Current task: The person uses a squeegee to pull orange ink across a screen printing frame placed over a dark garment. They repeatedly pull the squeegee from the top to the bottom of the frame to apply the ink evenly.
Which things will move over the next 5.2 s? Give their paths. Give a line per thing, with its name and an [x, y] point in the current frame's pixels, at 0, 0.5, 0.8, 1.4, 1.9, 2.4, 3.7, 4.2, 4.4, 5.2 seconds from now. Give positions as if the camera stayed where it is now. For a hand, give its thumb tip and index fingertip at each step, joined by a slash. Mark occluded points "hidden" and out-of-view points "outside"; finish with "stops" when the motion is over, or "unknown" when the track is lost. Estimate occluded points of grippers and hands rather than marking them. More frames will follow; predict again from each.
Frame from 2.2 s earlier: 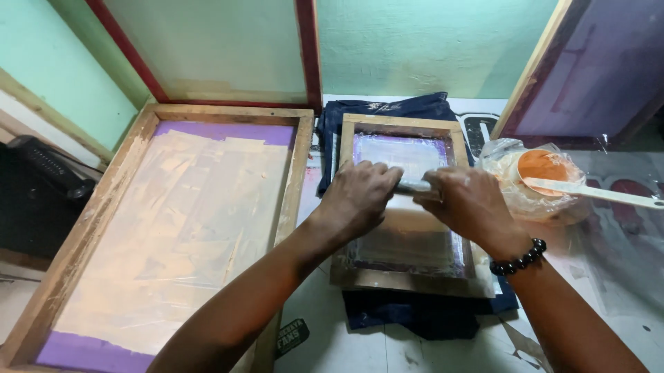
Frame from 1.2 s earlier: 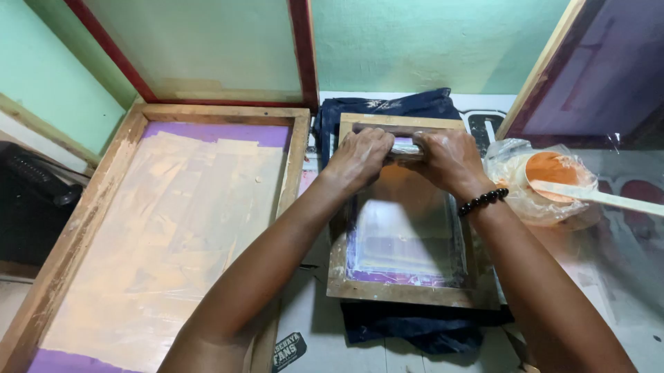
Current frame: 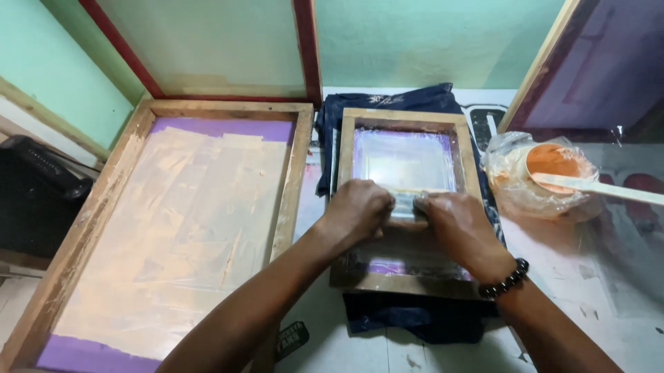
metal-handled squeegee: [406, 208] [405, 134] [409, 166] [407, 160] [419, 141] [407, 164] [414, 265] [431, 270] stops
left hand: [376, 218]/[381, 204] [391, 147]/[387, 136] [395, 176]/[387, 167] [390, 176]/[390, 166] [391, 150]/[397, 144] [383, 170]/[388, 164] [382, 280]/[401, 261] [363, 306]/[348, 246] [357, 298]/[331, 230] [318, 253]/[327, 226]
right hand: [425, 217]/[426, 208] [411, 158]/[419, 137] [414, 183]/[426, 171] [420, 175]/[422, 166] [432, 169]/[436, 154] [415, 180]/[425, 169] [429, 287]/[429, 258] [511, 304]/[521, 263] [495, 314]/[507, 263] [495, 303]/[496, 270]

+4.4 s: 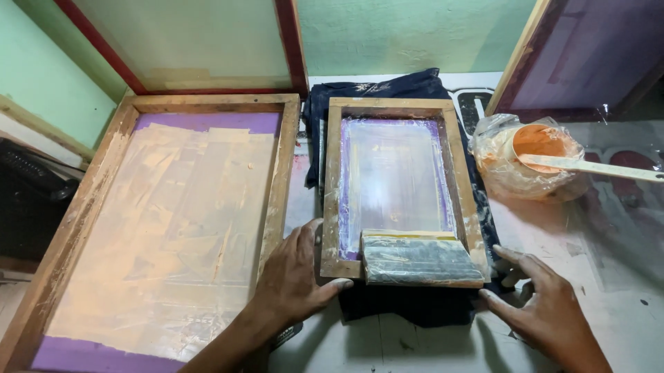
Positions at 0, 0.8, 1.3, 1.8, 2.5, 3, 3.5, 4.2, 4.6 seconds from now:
left hand: [347, 289]/[320, 222] [309, 246]/[317, 219] [313, 241]/[314, 228] [315, 242]/[318, 233] [315, 241]/[316, 233] [318, 240]/[319, 236] [313, 265]/[319, 234] [312, 267]/[315, 247] [309, 268]/[320, 247]
right hand: [484, 299]/[495, 249] [484, 289]/[485, 257] [482, 293]/[487, 248] [474, 260]/[473, 259] [467, 250]/[492, 275] [471, 246]/[499, 273] [473, 247]/[499, 272] [473, 251]/[480, 260] [472, 252]/[480, 264]

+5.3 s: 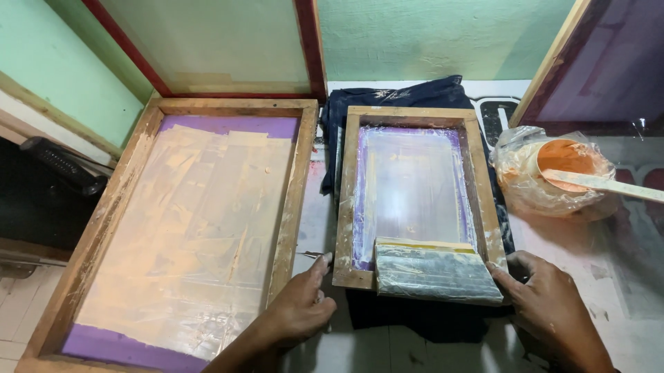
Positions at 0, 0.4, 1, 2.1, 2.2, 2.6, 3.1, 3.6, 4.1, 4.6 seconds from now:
metal-handled squeegee: [434, 269] [434, 269] [450, 252] [443, 208] [446, 203] [452, 180] [426, 236] [425, 234] [433, 219] [437, 149]
small wooden printing screen: [416, 197] [417, 194] [423, 187] [428, 179] [429, 175] [437, 164] [417, 199] stops
left hand: [329, 303]/[331, 253] [328, 311]/[331, 243] [311, 308]/[317, 302] [347, 251]/[331, 215] [348, 247]/[340, 209] [345, 233]/[329, 190] [346, 277]/[341, 236] [397, 253]/[396, 238] [407, 234]/[415, 218] [413, 157]/[413, 151]
right hand: [489, 267]/[496, 278] [489, 261]/[506, 274] [512, 243]/[525, 261] [532, 220]/[540, 243] [533, 211]/[544, 237] [562, 193]/[547, 218] [521, 271]/[525, 255] [453, 277]/[448, 234] [464, 266]/[449, 219] [458, 166]/[455, 151]

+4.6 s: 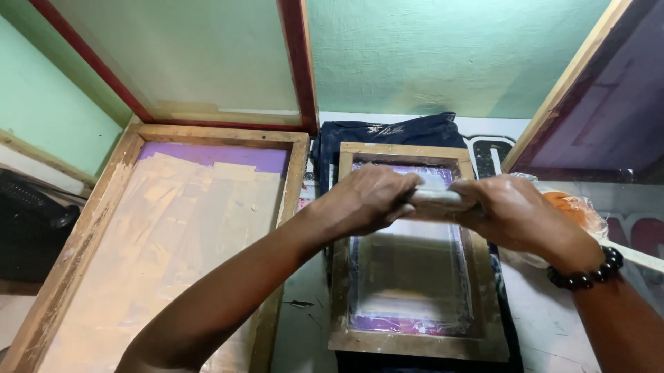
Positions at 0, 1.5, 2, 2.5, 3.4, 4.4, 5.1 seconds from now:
metal-handled squeegee: [434, 201] [425, 222] [414, 239] [406, 182] [415, 207] [408, 228] [407, 224]
left hand: [409, 206]/[409, 200] [394, 225]/[402, 220] [386, 252]/[387, 241] [386, 196]/[383, 194] [390, 223]/[395, 210] [386, 241]/[388, 233] [376, 236]/[382, 235]
right hand: [455, 217]/[451, 198] [442, 235]/[442, 232] [440, 251]/[442, 244] [411, 203]/[420, 188] [430, 227]/[433, 219] [422, 238]/[427, 230] [421, 233]/[425, 233]

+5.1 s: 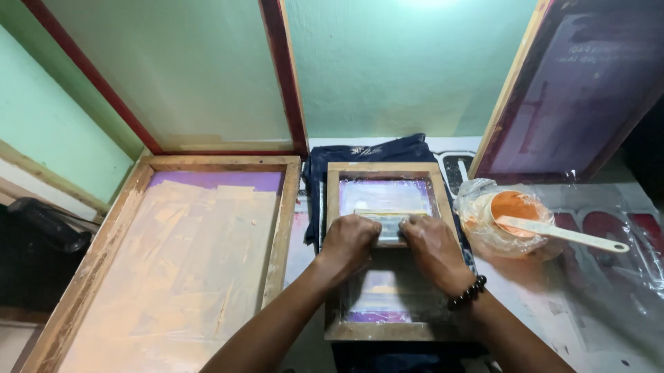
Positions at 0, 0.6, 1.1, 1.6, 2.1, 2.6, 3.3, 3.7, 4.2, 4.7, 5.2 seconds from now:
metal-handled squeegee: [390, 230] [388, 194] [401, 283] [391, 196] [407, 302] [397, 200] [407, 232] [391, 205] [396, 223] [403, 284] [402, 240]
left hand: [365, 245]/[370, 243] [373, 208]/[370, 197] [378, 287]/[377, 278] [379, 204]/[373, 200] [389, 299]/[383, 293] [380, 216]/[375, 206] [387, 243]/[385, 232] [376, 219]/[374, 208] [377, 235]/[373, 226] [388, 289]/[380, 280] [383, 250]/[377, 246]
right hand: [404, 238]/[407, 239] [400, 213]/[405, 198] [415, 279]/[420, 278] [399, 214]/[402, 194] [423, 290]/[424, 291] [407, 220]/[412, 206] [422, 247]/[423, 235] [402, 218]/[407, 207] [410, 230]/[414, 228] [428, 284]/[420, 282] [414, 256]/[421, 251]

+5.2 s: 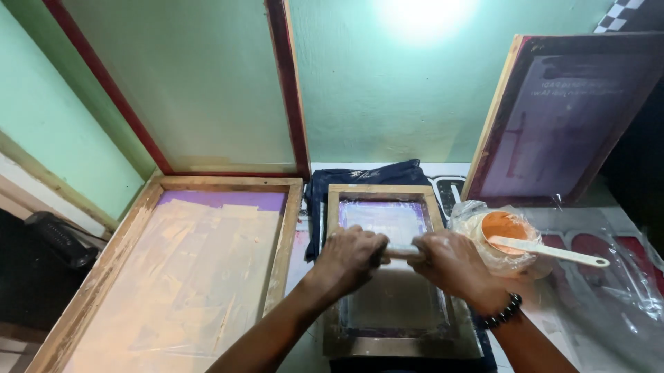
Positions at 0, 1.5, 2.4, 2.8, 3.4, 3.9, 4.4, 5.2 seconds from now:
metal-handled squeegee: [400, 253] [405, 308] [392, 224] [389, 259] [388, 228] [391, 223] [388, 252] [388, 282]
left hand: [382, 262]/[376, 258] [380, 315]/[382, 301] [366, 239]/[368, 231] [363, 265]/[369, 262] [365, 244]/[366, 233] [362, 237]/[366, 226] [373, 259]/[370, 253] [364, 301]/[364, 285]
right hand: [412, 269]/[419, 264] [425, 302]/[423, 302] [413, 238]/[416, 236] [407, 261]/[407, 262] [409, 239]/[408, 235] [413, 238]/[413, 229] [403, 258]/[410, 257] [411, 294]/[411, 287]

